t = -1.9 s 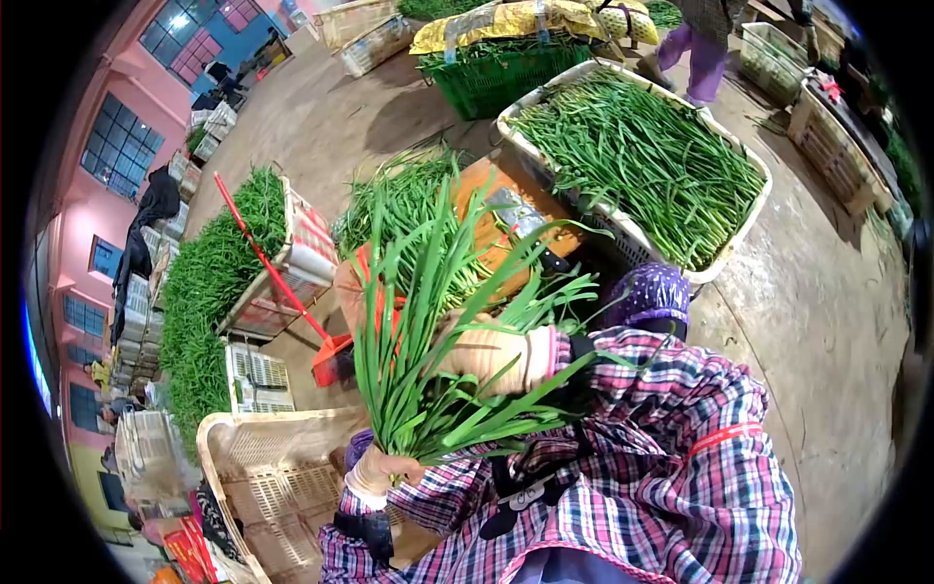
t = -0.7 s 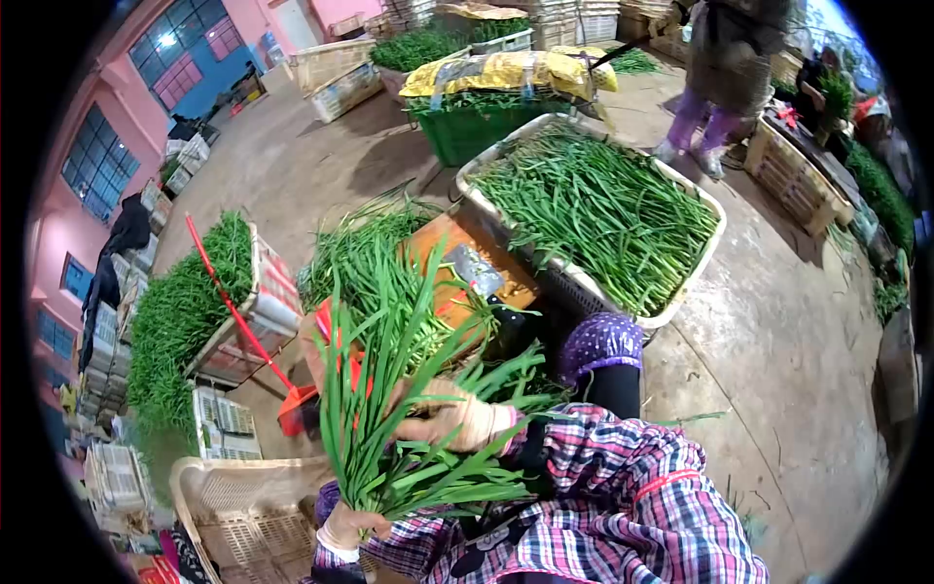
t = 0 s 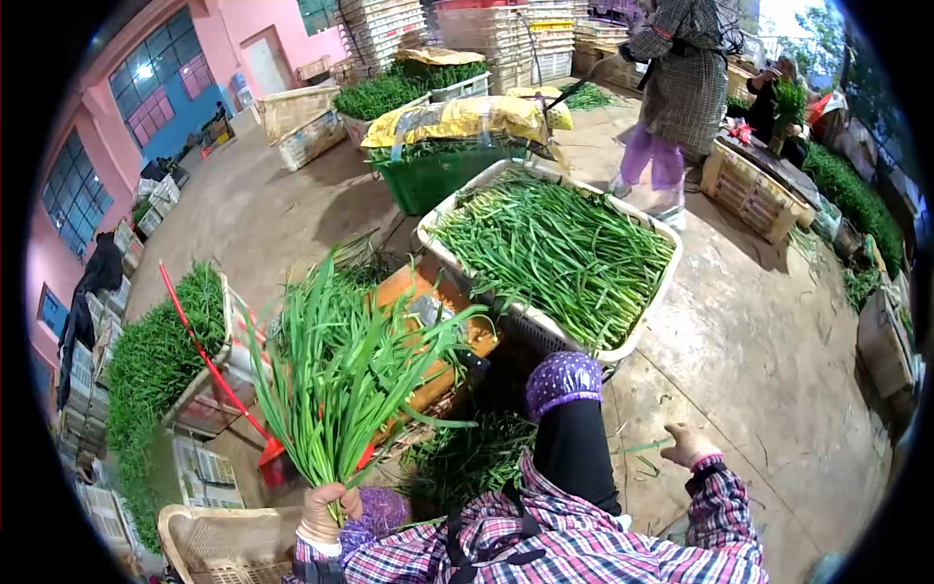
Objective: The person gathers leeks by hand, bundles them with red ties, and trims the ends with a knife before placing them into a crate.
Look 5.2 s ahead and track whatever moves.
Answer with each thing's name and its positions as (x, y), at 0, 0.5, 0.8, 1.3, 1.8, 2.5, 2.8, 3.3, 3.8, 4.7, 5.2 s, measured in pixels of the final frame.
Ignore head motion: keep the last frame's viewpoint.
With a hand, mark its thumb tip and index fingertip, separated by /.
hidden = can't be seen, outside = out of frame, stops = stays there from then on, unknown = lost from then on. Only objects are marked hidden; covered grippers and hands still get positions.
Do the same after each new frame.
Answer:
bunch of green leeks: (333, 387) (380, 343) (431, 303) (483, 334) (497, 348) (458, 253) (397, 244) (394, 278) (318, 312) (320, 343) (336, 335)
left hand: (336, 483)/(350, 480) (385, 409)/(386, 425) (413, 393)/(405, 385) (407, 410)/(394, 386) (444, 426)/(430, 393) (460, 385)/(419, 330) (426, 352)/(404, 317) (436, 348)/(425, 330) (366, 328)/(367, 331) (332, 366)/(316, 353) (364, 364)/(363, 349)
right hand: (664, 448)/(668, 424) (531, 438)/(511, 406) (421, 419)/(396, 401) (451, 371)/(400, 369) (515, 314)/(494, 320) (429, 323)/(435, 300) (396, 312)/(407, 256) (415, 319)/(418, 300) (347, 319)/(344, 296) (354, 349)/(358, 321) (353, 335)/(362, 327)

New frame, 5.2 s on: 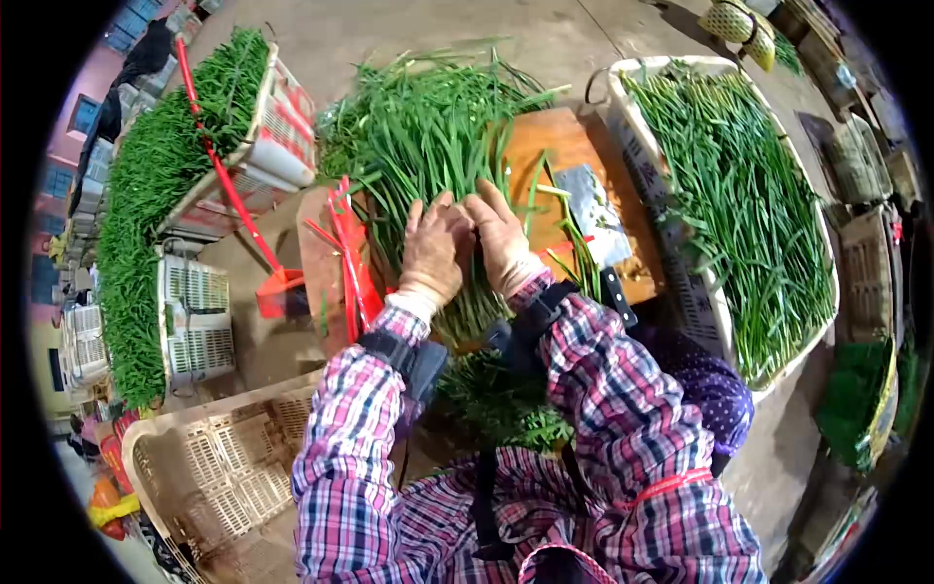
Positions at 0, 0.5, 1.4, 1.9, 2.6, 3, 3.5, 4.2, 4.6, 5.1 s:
bunch of green leeks: (450, 197) (439, 225) (439, 225) (439, 225) (439, 225) (439, 225) (439, 225) (428, 232) (445, 232) (440, 214)
red tie strip: (584, 239) (584, 239) (584, 239) (544, 257) (541, 250) (538, 257) (530, 250) (436, 259) (452, 256) (481, 258)
left hand: (462, 237)/(469, 212) (467, 227)/(475, 216) (469, 228)/(475, 214) (355, 311)/(356, 294) (399, 277)/(408, 284) (393, 285)/(398, 289) (396, 289)/(402, 287) (405, 267)/(409, 267) (411, 268)/(414, 271) (388, 262)/(368, 236)
right hand: (469, 192)/(481, 176) (580, 275)/(600, 257) (575, 299)/(577, 285) (575, 247)/(573, 242) (564, 251)/(552, 234) (549, 249)/(545, 244) (538, 238)/(538, 236) (452, 269)/(458, 271) (469, 274)/(469, 273) (559, 298)/(537, 245)

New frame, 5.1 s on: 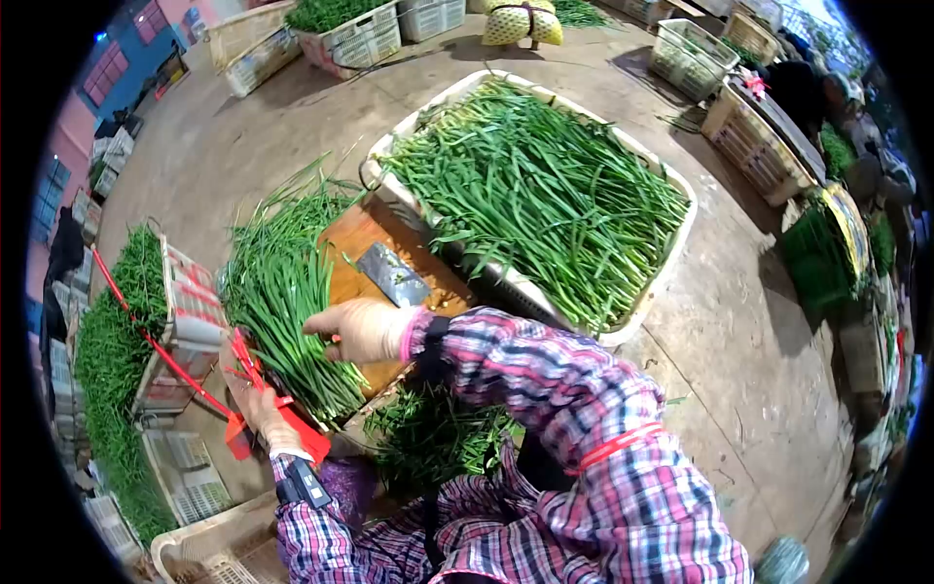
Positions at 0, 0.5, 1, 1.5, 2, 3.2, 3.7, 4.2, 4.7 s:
bunch of green leeks: hidden hidden hidden hidden (572, 221) (566, 248) (555, 249) (537, 218) (552, 278)
left hand: (266, 375)/(254, 363) (440, 252)/(421, 221) (600, 250)/(598, 243) (531, 241)/(536, 232) (581, 257)/(591, 259) (575, 276)/(588, 277) (576, 279)/(586, 277) (529, 276)/(576, 237) (556, 336)/(576, 331)
right hand: (329, 353)/(309, 327) (601, 265)/(616, 234) (604, 282)/(604, 239) (602, 279)/(606, 238) (618, 253)/(613, 203) (594, 280)/(600, 234) (626, 269)/(622, 211) (620, 280)/(612, 230) (598, 381)/(598, 347)

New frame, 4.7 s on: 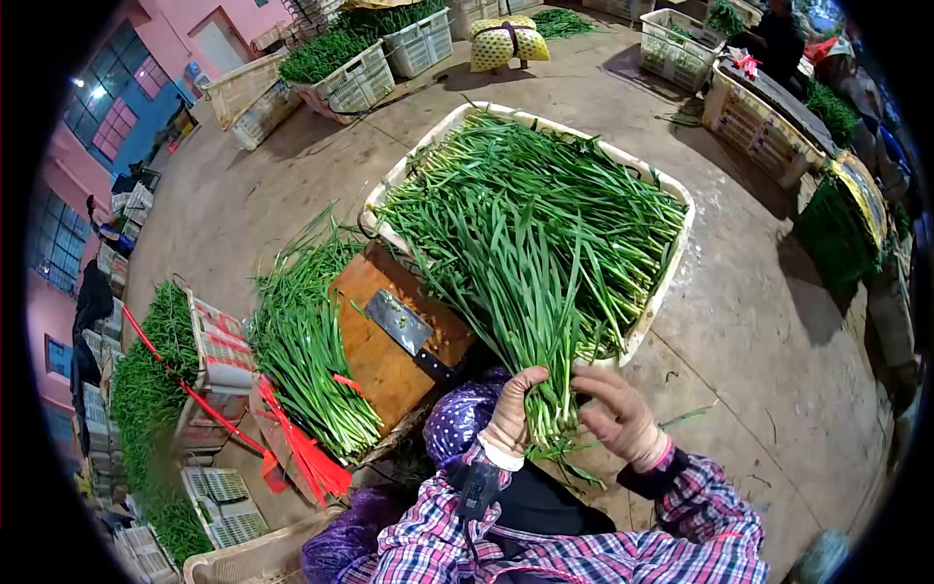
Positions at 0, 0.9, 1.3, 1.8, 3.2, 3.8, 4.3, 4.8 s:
bunch of green leeks: (533, 314) (433, 344) (366, 419) (386, 476) (388, 492) (401, 498) (408, 487) (379, 493)
left hand: (539, 370)/(563, 363) (442, 440)/(460, 438) (370, 524)/(353, 488) (387, 556)/(371, 528) (395, 576)/(386, 548) (399, 575)/(395, 548) (409, 567)/(404, 540) (391, 580)/(387, 553)
right hand: (582, 414)/(579, 380) (574, 429)/(567, 402) (368, 373)/(359, 361) (313, 454)/(332, 455) (206, 313)/(194, 257) (318, 463)/(329, 462) (259, 167)/(248, 190) (184, 275)/(191, 254)

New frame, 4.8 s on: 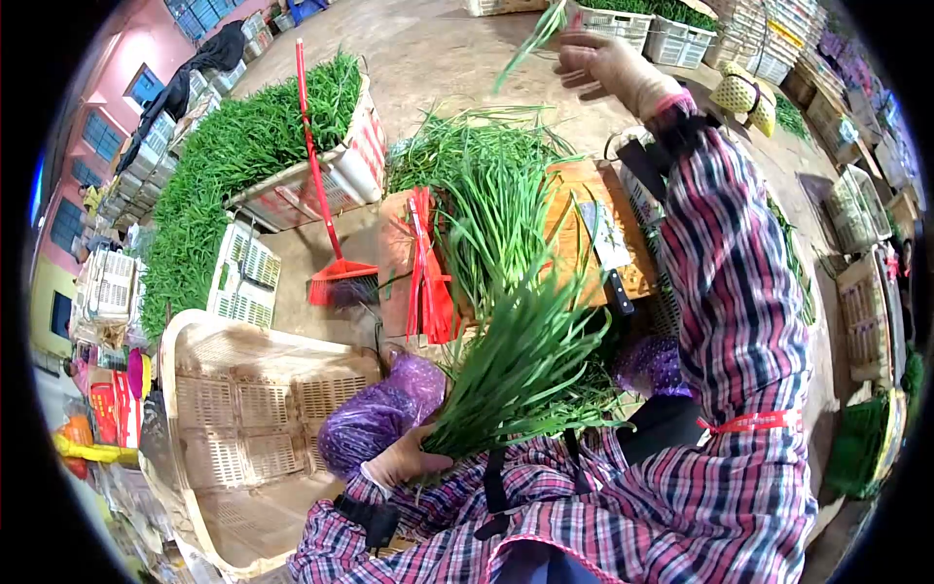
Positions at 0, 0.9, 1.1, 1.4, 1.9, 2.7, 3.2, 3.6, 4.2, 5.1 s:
bunch of green leeks: (511, 365) (493, 345) (500, 347) (472, 332) (634, 275) (639, 265) (584, 146) (576, 181) (433, 296) (333, 377)
left hand: (453, 460)/(460, 429) (444, 478)/(454, 438) (450, 485)/(461, 442) (449, 460)/(468, 437) (556, 327)/(542, 273) (576, 345)/(550, 262) (608, 187)/(605, 191) (553, 195)/(575, 208) (473, 271)/(492, 260) (264, 355)/(279, 354)
right hand: (556, 46)/(552, 39) (631, 281)/(605, 262) (614, 287)/(583, 261) (703, 227)/(690, 226) (587, 338)/(537, 307) (603, 309)/(587, 277) (580, 224)/(574, 178) (581, 218)/(570, 197) (525, 387)/(508, 366) (460, 414)/(450, 389)

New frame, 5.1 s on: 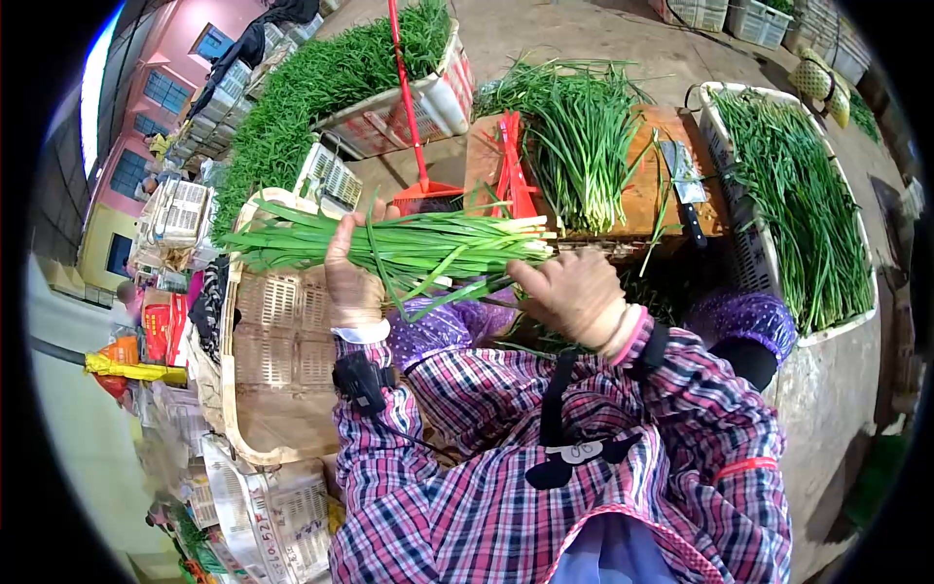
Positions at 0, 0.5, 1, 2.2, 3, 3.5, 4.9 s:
bunch of green leeks: (409, 245) (424, 241) (436, 237) (417, 237) (467, 239) (414, 241) (412, 261)
left hand: (344, 215)/(359, 216) (340, 226)/(357, 232) (338, 219)/(357, 228) (311, 207)/(331, 219) (368, 193)/(388, 209) (314, 189)/(332, 209) (304, 210)/(318, 226)
right hand: (532, 297)/(527, 265) (589, 353)/(589, 338) (549, 256)/(548, 214) (612, 291)/(605, 261) (598, 240)/(580, 233) (653, 270)/(640, 242) (642, 302)/(644, 297)

